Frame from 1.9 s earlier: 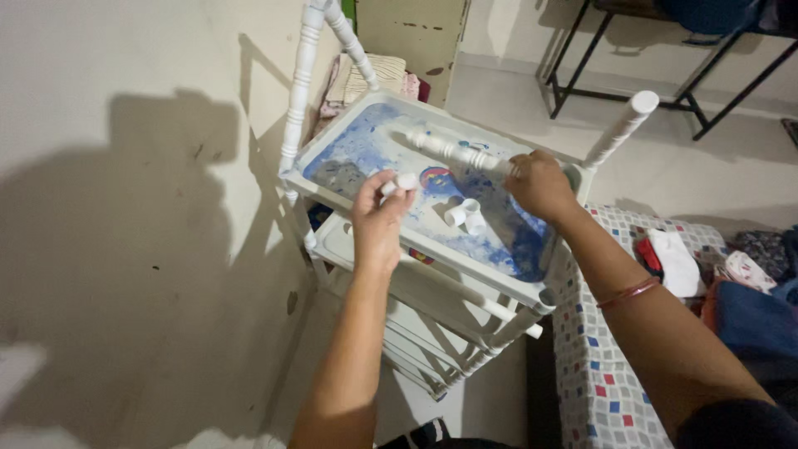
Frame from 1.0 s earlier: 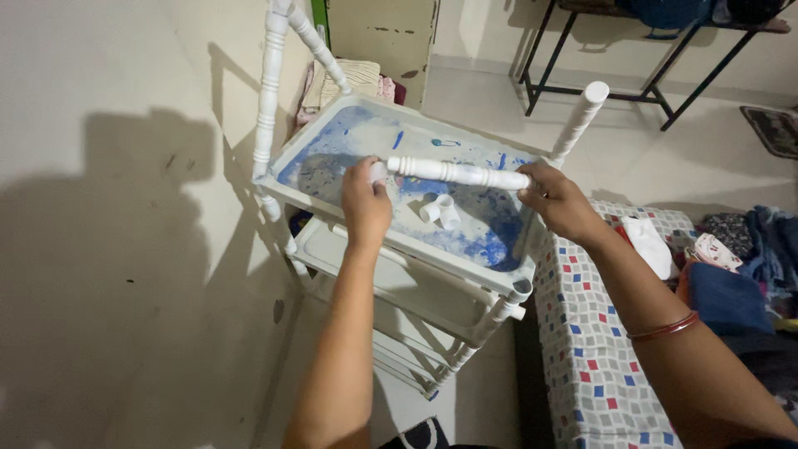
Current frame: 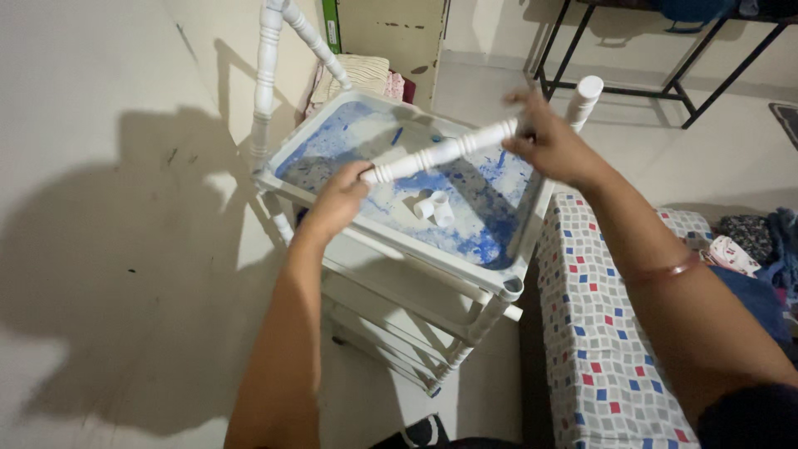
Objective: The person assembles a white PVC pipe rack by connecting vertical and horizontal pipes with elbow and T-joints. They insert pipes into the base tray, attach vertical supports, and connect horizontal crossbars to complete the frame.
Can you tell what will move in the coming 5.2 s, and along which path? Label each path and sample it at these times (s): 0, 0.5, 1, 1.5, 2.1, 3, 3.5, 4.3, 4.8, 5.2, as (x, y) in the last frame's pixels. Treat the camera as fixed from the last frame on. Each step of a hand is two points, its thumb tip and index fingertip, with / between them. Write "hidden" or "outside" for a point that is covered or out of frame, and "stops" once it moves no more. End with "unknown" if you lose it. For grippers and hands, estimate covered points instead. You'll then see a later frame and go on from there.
white ribbed plastic post: (443, 152) (457, 126) (558, 150) (557, 184) (548, 187) stops
white three-way pipe joint: (434, 208) (434, 208) (434, 208) (434, 208) (434, 208) (480, 120) (527, 93) (522, 62) (554, 67) (549, 62)
left hand: (368, 183)/(372, 165) (414, 205)/(405, 168) (520, 255)/(513, 232) (516, 265)/(515, 248) (519, 279)/(509, 252) (462, 118)/(478, 104) (510, 69)/(522, 66) (499, 52)/(517, 32) (548, 77)/(550, 40) (554, 48)/(543, 34)
right hand: (507, 145)/(507, 114) (493, 54)/(489, 61) (611, 48)/(578, 66) (598, 93)/(579, 106) (561, 111)/(559, 120) (567, 132)/(578, 87) (551, 115)/(560, 85) (552, 115)/(557, 88) (553, 117)/(548, 88) (551, 115)/(553, 83)

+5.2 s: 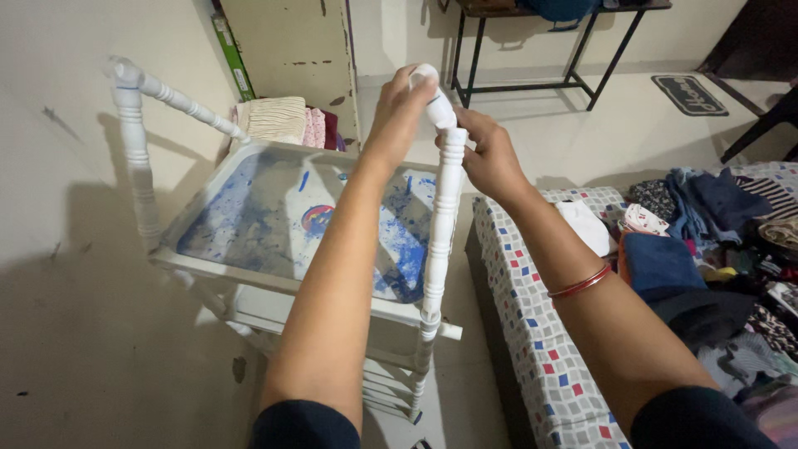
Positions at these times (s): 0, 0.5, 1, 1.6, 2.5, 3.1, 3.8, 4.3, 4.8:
white ribbed plastic post: (443, 221) (443, 221) (443, 221) (448, 225) (443, 233) (433, 236) (431, 225) stops
white three-way pipe joint: (431, 95) (423, 92) (447, 107) (455, 94) (459, 101) (443, 112) (440, 124) (438, 132) (434, 106)
white tiered rack with blue-stained tray: (315, 222) (315, 222) (315, 222) (315, 222) (315, 222) (315, 222) (315, 222) (335, 211) (330, 201)
left hand: (431, 81)/(423, 67) (410, 86)/(422, 64) (446, 101)/(463, 81) (475, 127)/(424, 90) (467, 154)/(435, 105) (464, 134)/(426, 109) (451, 88)/(440, 94) (500, 83)/(462, 124) (514, 66)/(469, 71)
right hand: (445, 143)/(440, 114) (447, 143)/(441, 111) (453, 145)/(438, 127) (458, 74)/(442, 89) (455, 99)/(437, 93) (466, 100)/(441, 83) (434, 151)/(429, 122) (419, 144)/(419, 133) (416, 144)/(424, 118)

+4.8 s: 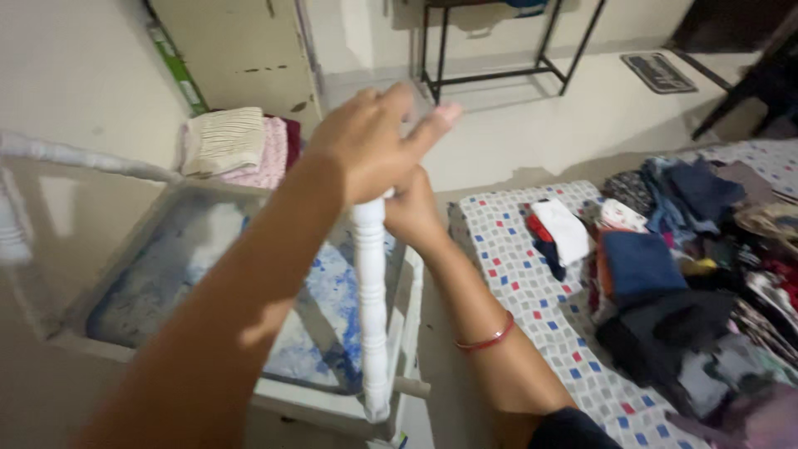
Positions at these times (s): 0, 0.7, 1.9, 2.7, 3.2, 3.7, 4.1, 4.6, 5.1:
white three-way pipe joint: (365, 158) (348, 113) (348, 113) (348, 113) (348, 113) (348, 113) (348, 113) (345, 113) (341, 113)
long printed PVC pipe: (410, 388) (410, 388) (548, 312) (190, 186) (195, 177) (172, 145) (160, 151) (147, 127) (147, 138)
white tiered rack with blue-stained tray: (243, 284) (259, 309) (231, 276) (221, 278) stops
left hand: (448, 114)/(403, 113) (375, 315)/(327, 245) (405, 342)/(357, 296) outside outside outside outside outside outside
right hand: (353, 196)/(361, 164) (431, 299)/(452, 247) (608, 363)/(612, 357) (391, 214)/(396, 191) (376, 206)/(376, 184) (363, 137)/(359, 110) (365, 152)/(362, 135) (342, 109)/(334, 76) (340, 120)/(316, 66)

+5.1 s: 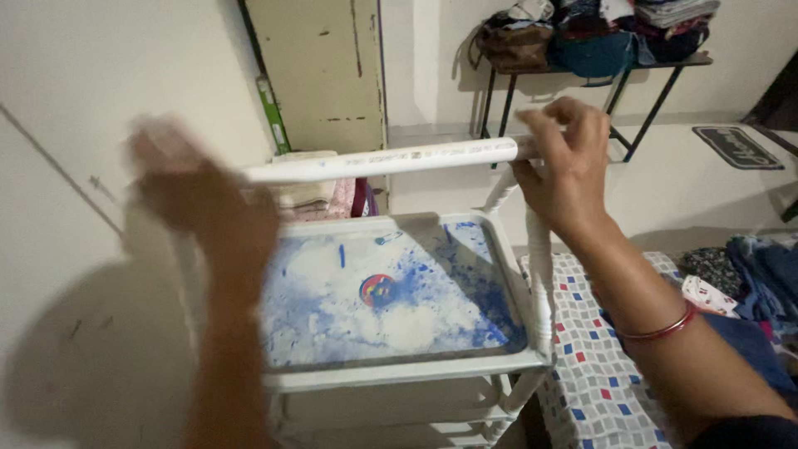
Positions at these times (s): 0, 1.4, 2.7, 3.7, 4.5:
white three-way pipe joint: (529, 152) (562, 150) (554, 152) (557, 153) (537, 144)
long printed PVC pipe: (368, 163) (345, 167) (369, 155) stops
left hand: (242, 176)/(179, 126) (524, 166)/(517, 134) (525, 157)/(524, 116) (512, 162)/(522, 131) (485, 161)/(513, 127)
right hand: (519, 158)/(525, 114) (541, 166)/(532, 133) (540, 171)/(533, 143) (545, 174)/(532, 145) (521, 169)/(538, 133)

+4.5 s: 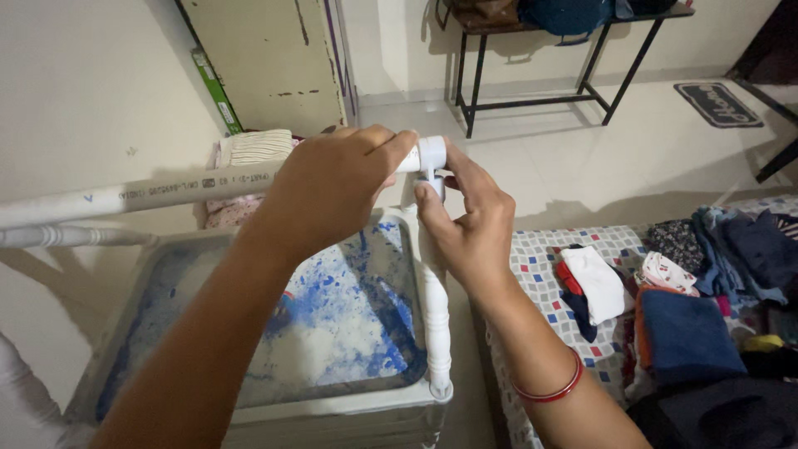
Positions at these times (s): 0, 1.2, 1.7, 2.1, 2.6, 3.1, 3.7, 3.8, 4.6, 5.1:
white three-way pipe joint: (431, 162) (412, 166) (421, 166) (427, 166) (434, 166) hidden hidden hidden (446, 165) (443, 172)
long printed PVC pipe: (218, 186) (217, 184) (231, 176) (246, 167) (263, 157) (250, 170) (222, 179) (220, 181) (176, 197) (173, 200)
left hand: (380, 179)/(410, 137) (383, 181)/(382, 141) (28, 252)/outside (47, 248)/outside (9, 265)/outside (5, 265)/outside outside outside (374, 180)/(396, 142) (374, 179)/(397, 143)
right hand: (424, 188)/(443, 143) (421, 186)/(401, 136) (384, 162)/(364, 137) unknown

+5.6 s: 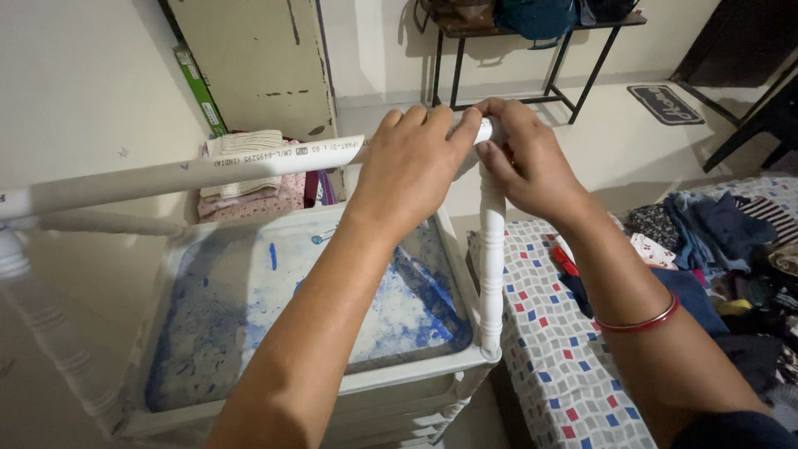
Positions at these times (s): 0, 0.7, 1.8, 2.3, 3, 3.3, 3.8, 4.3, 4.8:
white three-way pipe joint: (494, 135) (514, 134) (521, 133) (520, 138) (518, 142) (490, 147) (492, 163) (402, 220) (402, 220)
long printed PVC pipe: (249, 166) (271, 166) (264, 160) (262, 162) (279, 165) (341, 127) (354, 133) (313, 162) (339, 129)
left hand: (446, 144)/(471, 110) (438, 159)/(470, 114) (453, 151)/(474, 104) (457, 151)/(474, 131) (452, 145)/(455, 121) (468, 114)/(464, 76) (136, 187)/(41, 143) (72, 193)/(47, 185) (46, 200)/(25, 196)
right hand: (484, 144)/(483, 105) (483, 150)/(499, 133) (469, 171)/(494, 106) (493, 166)/(493, 119) (537, 152)/(525, 123) (515, 152)/(503, 115) (528, 122)/(513, 117) (378, 175)/(373, 112) (363, 138)/(370, 116)

